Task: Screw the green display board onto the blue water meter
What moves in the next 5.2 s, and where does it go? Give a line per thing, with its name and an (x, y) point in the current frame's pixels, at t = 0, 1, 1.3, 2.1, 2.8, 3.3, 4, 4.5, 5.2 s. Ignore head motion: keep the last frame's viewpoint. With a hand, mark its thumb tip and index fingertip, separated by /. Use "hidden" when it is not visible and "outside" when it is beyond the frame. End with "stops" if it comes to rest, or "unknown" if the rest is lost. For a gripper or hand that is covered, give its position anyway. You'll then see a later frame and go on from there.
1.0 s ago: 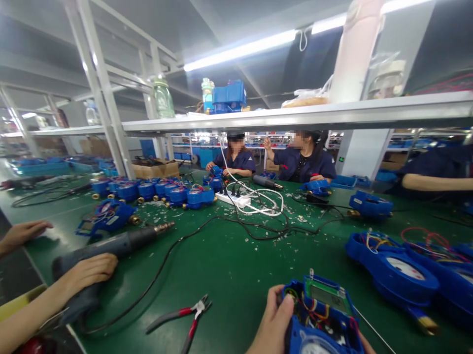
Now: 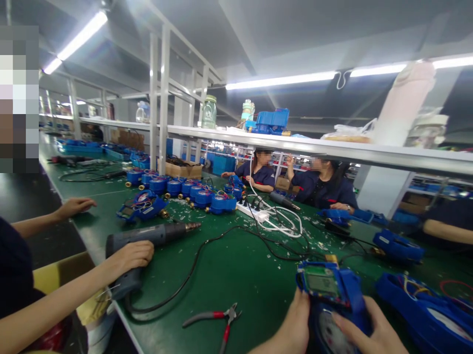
blue water meter: (359, 343) (375, 319) outside outside outside outside outside outside outside
green display board in blue holder: (351, 307) (327, 278) (364, 318) (336, 341) (370, 349) (356, 322) (348, 323) outside outside

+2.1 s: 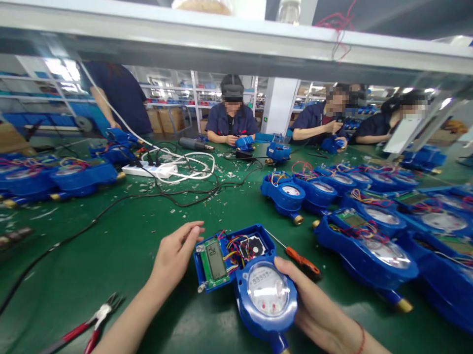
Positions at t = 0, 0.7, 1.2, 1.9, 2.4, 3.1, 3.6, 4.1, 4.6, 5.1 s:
blue water meter: (259, 281) (263, 280) (253, 286) (237, 300) (230, 306) (232, 306) (231, 305) (232, 306) (232, 313) (229, 309)
green display board in blue holder: (214, 263) (232, 256) (224, 240) (225, 240) (235, 258) (235, 264) (236, 264) (236, 265) (232, 263) (230, 262)
left hand: (200, 228)/(204, 227) (203, 248)/(212, 237) (216, 289)/(210, 226) (221, 258)/(210, 236) (227, 280)/(218, 243) (226, 288)/(217, 244) (228, 287)/(218, 243) (229, 287)/(218, 246) (226, 285)/(217, 244) (221, 280)/(217, 243)
right hand: (273, 258)/(263, 269) (273, 257)/(255, 261) (270, 274)/(252, 265) (266, 318)/(234, 276) (266, 332)/(227, 285) (270, 330)/(226, 283) (269, 330)/(225, 284) (263, 308)/(230, 290) (241, 280)/(228, 254) (238, 262)/(237, 252)

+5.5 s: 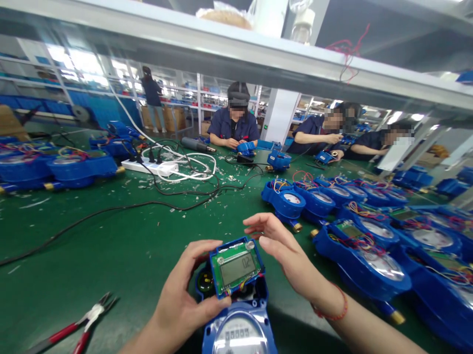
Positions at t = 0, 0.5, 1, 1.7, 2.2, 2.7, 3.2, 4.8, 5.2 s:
blue water meter: (236, 313) (235, 310) (232, 314) (230, 316) (234, 318) (236, 314) (234, 314) (247, 327) (239, 336)
green display board in blue holder: (237, 267) (229, 257) (219, 264) (223, 272) (227, 274) (223, 266) (218, 254) outside outside
left hand: (229, 291)/(218, 248) (218, 274)/(208, 240) (219, 284)/(235, 264) (212, 288)/(212, 267) (227, 286)/(211, 251) (225, 279)/(209, 247) (217, 260)/(205, 244) outside/(140, 324) outside
right hand: (258, 239)/(249, 226) (237, 280)/(231, 228) (225, 284)/(224, 239) (230, 303)/(230, 242) (254, 282)/(229, 240) (249, 255)/(237, 236) (235, 263)/(244, 252) unknown

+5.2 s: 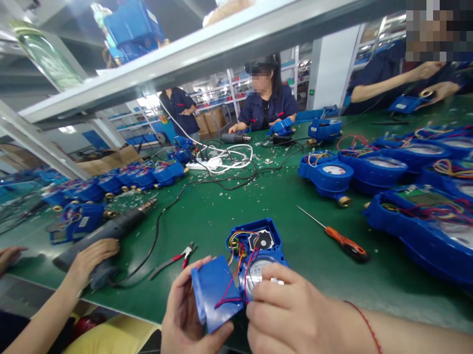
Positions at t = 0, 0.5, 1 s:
left hand: (234, 313)/(198, 268) (230, 304)/(197, 263) (231, 302)/(198, 262)
right hand: (253, 333)/(258, 335) (230, 283)/(238, 289) (248, 263)/(245, 277)

